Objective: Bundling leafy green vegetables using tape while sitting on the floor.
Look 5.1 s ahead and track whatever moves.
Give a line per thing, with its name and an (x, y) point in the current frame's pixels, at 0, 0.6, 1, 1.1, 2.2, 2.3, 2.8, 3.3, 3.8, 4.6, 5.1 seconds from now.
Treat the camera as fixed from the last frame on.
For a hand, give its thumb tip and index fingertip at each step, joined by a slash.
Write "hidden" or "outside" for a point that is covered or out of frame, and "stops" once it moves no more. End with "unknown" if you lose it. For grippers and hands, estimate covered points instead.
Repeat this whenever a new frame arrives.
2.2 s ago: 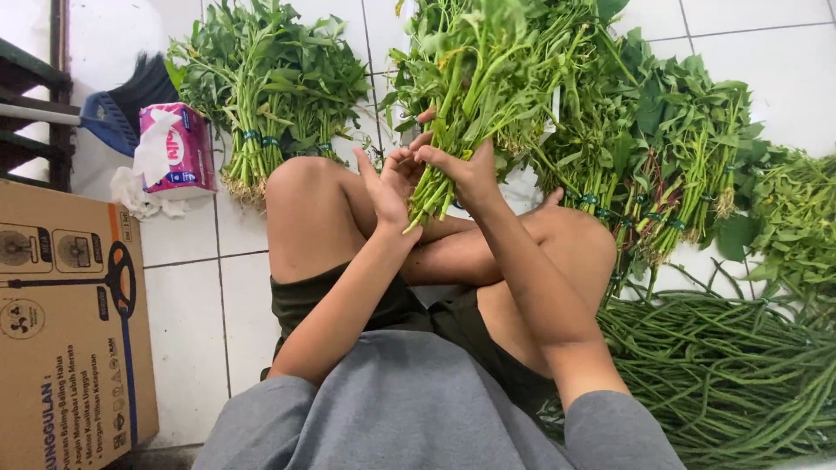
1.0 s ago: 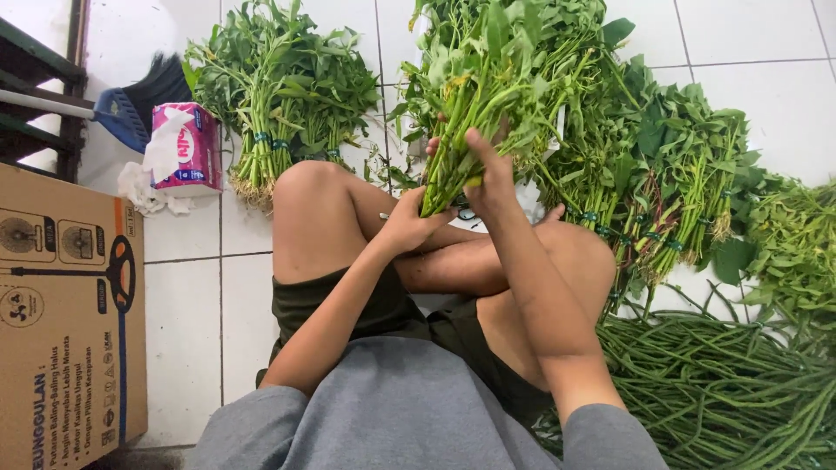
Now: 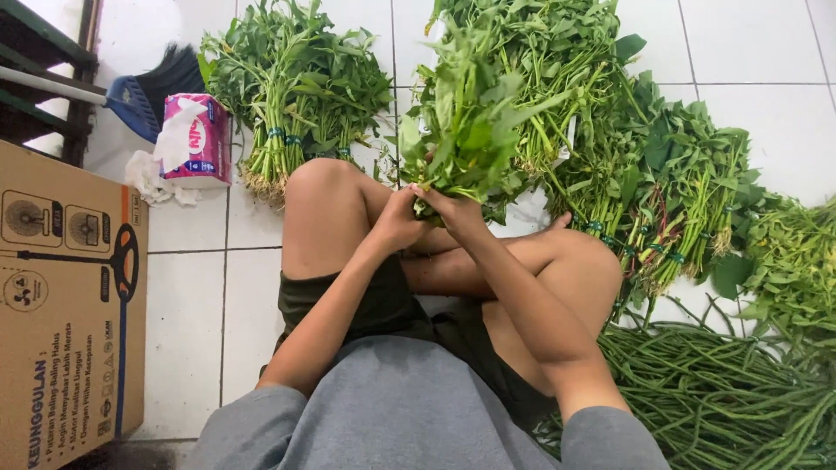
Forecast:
bunch of water spinach: (460, 137) (448, 139) (479, 134) (481, 134) (472, 139) (468, 139) (389, 162) (392, 161) (390, 156) (400, 158) (385, 155)
green tape roll: hidden hidden hidden hidden (484, 211) (484, 211) (472, 206) (460, 201) (448, 196) (445, 185) (447, 176)
left hand: (436, 222)/(443, 198) (430, 200)/(422, 202) (445, 210)/(442, 186) (451, 209)/(438, 172) (470, 208)/(465, 205) (467, 199)/(458, 199) (416, 166)/(408, 179) (417, 167)/(407, 188) (434, 176)/(409, 172) (460, 185)/(411, 168) (424, 181)/(421, 168)
right hand: (420, 191)/(428, 163) (403, 178)/(421, 181) (447, 167)/(450, 146) (459, 157)/(460, 144) (436, 146)/(470, 146) (446, 141)/(478, 144) (442, 208)/(444, 210) (449, 209)/(452, 201) (454, 200)/(457, 188) (466, 183)/(460, 182) (466, 182)/(471, 164)

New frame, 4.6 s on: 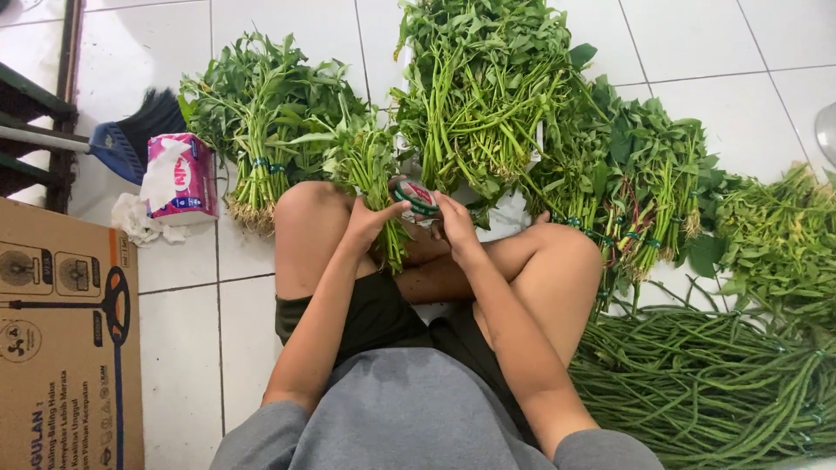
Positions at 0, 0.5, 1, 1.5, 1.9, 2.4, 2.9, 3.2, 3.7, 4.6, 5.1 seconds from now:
green tape roll: (417, 198) (415, 189) (415, 192) (418, 191) (416, 192) (407, 192) (408, 194) (413, 194) (407, 200) (399, 203) (406, 214)
left hand: (427, 196)/(382, 185) (394, 196)/(391, 185) (407, 195)/(386, 190) (395, 196)/(391, 188) (398, 194)/(389, 189) (418, 178)/(380, 185) (420, 186)/(382, 186) (405, 201)/(394, 182) (412, 186)/(380, 192) (398, 194)/(390, 197) (405, 199)/(393, 199)
right hand: (437, 194)/(432, 194) (434, 193)/(438, 176) (426, 195)/(434, 179) (448, 189)/(434, 182) (433, 194)/(433, 185) (432, 194)/(427, 187) (422, 196)/(424, 187) (415, 201)/(427, 185) (400, 228)/(420, 173) (395, 226)/(408, 197) (416, 208)/(406, 205)

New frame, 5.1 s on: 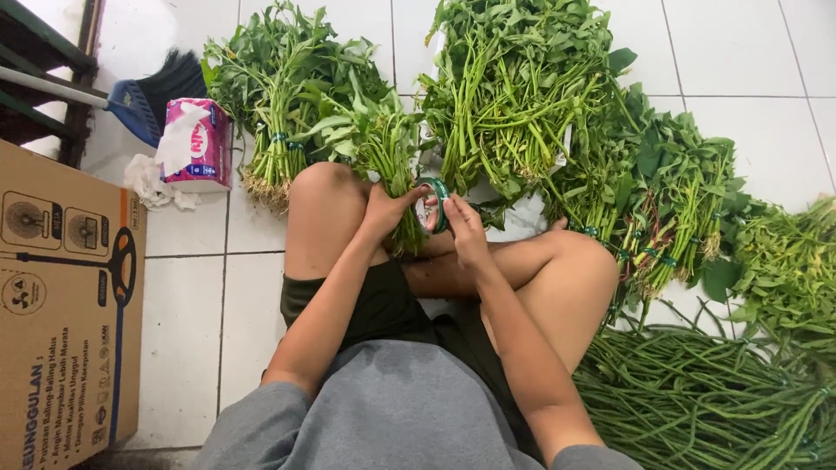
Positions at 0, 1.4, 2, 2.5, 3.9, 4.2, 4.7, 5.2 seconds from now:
bunch of water spinach: (391, 157) (389, 162) (389, 162) (387, 161) (398, 164) (398, 164) (404, 174) (394, 163)
left hand: (432, 189)/(418, 187) (411, 171)/(403, 197) (418, 181)/(407, 191) (412, 175)/(404, 202) (431, 200)/(411, 210) (427, 196)/(411, 209) (427, 183)/(412, 196) (421, 192)/(415, 189)
right hand: (443, 200)/(432, 195) (441, 219)/(433, 212) (439, 211)/(429, 221) (437, 209)/(423, 212) (441, 204)/(435, 226) (442, 208)/(430, 223) (445, 219)/(442, 228) (435, 221)/(421, 222)

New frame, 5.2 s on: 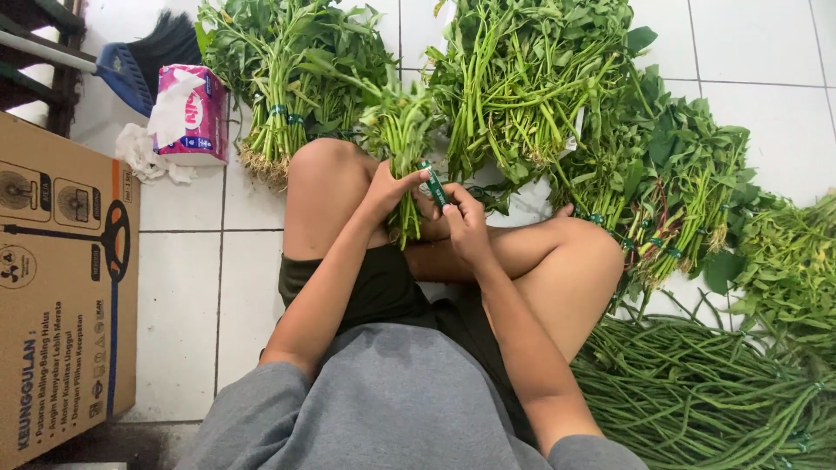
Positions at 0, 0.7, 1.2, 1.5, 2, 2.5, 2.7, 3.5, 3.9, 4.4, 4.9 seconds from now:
green tape roll: (434, 187) (437, 183) (437, 187) (438, 188) (442, 190) (445, 194) (457, 175) (453, 160) (455, 158) (452, 157) (454, 165)
left hand: (430, 173)/(423, 170) (434, 164)/(421, 177) (433, 169)/(415, 192) (434, 168)/(416, 189) (437, 173)/(420, 183) (439, 174)/(421, 183) (441, 168)/(422, 186) (444, 194)/(441, 178) stops
right hand: (445, 205)/(429, 205) (447, 186)/(440, 209) (450, 189)/(449, 218) (453, 187)/(451, 215) (453, 189)/(458, 217) (452, 183)/(460, 208) (465, 175)/(486, 168) (459, 187)/(456, 169) (454, 183)/(460, 161) (450, 184)/(455, 178) (453, 176)/(478, 149)

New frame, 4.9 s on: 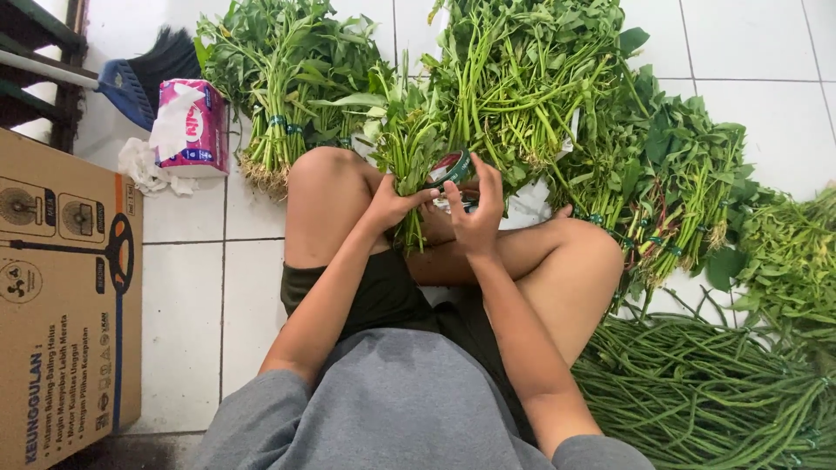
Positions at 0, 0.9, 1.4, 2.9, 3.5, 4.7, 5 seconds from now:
green tape roll: (448, 170) (449, 180) (441, 195) (451, 201) stops
left hand: (435, 194)/(432, 185) (431, 175)/(416, 190) (444, 160)/(400, 168) (426, 182)/(431, 180) (425, 179)/(430, 175) (436, 181)/(432, 178) (434, 181)/(432, 179)
right hand: (447, 180)/(470, 153) (465, 176)/(461, 161) (437, 195)/(456, 207) (456, 198)/(457, 206) (443, 202)/(463, 196) (450, 195)/(457, 197) (451, 195)/(459, 201)

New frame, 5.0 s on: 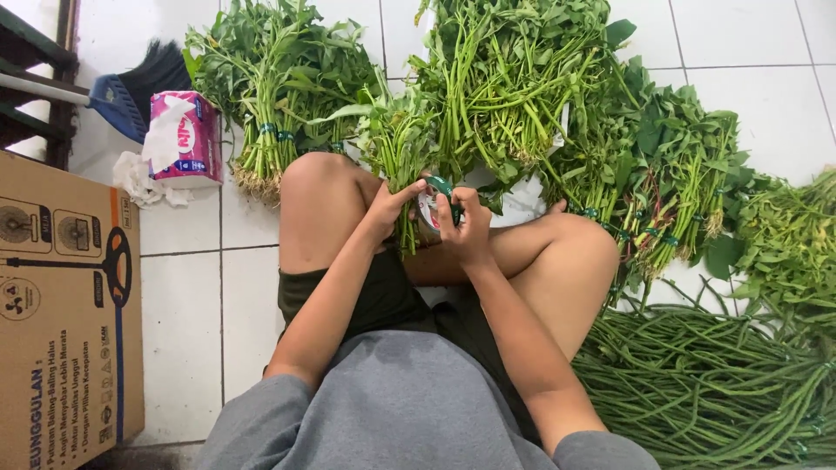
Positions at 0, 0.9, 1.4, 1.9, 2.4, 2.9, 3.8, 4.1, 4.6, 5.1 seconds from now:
bunch of water spinach: (396, 153) (392, 153) (377, 153) (390, 156) (385, 153) (390, 155) stops
green tape roll: (438, 202) (435, 193) (421, 178) (443, 174) (447, 178) stops
left hand: (426, 182)/(424, 180) (417, 170)/(417, 173) (406, 166)/(407, 163) (422, 174)/(412, 181) (416, 175)/(416, 170) (418, 175)/(419, 177) (428, 181)/(415, 181) (427, 182)/(416, 194) (419, 175)/(412, 192) (426, 179)/(416, 203)
right hand: (442, 194)/(450, 201) (463, 181)/(450, 171) (442, 190)/(449, 159) (457, 179)/(465, 161) (460, 174)/(451, 177) (477, 172)/(439, 179) (470, 167)/(441, 184) (458, 176)/(451, 176) (447, 181)/(453, 172) (435, 190)/(453, 173)

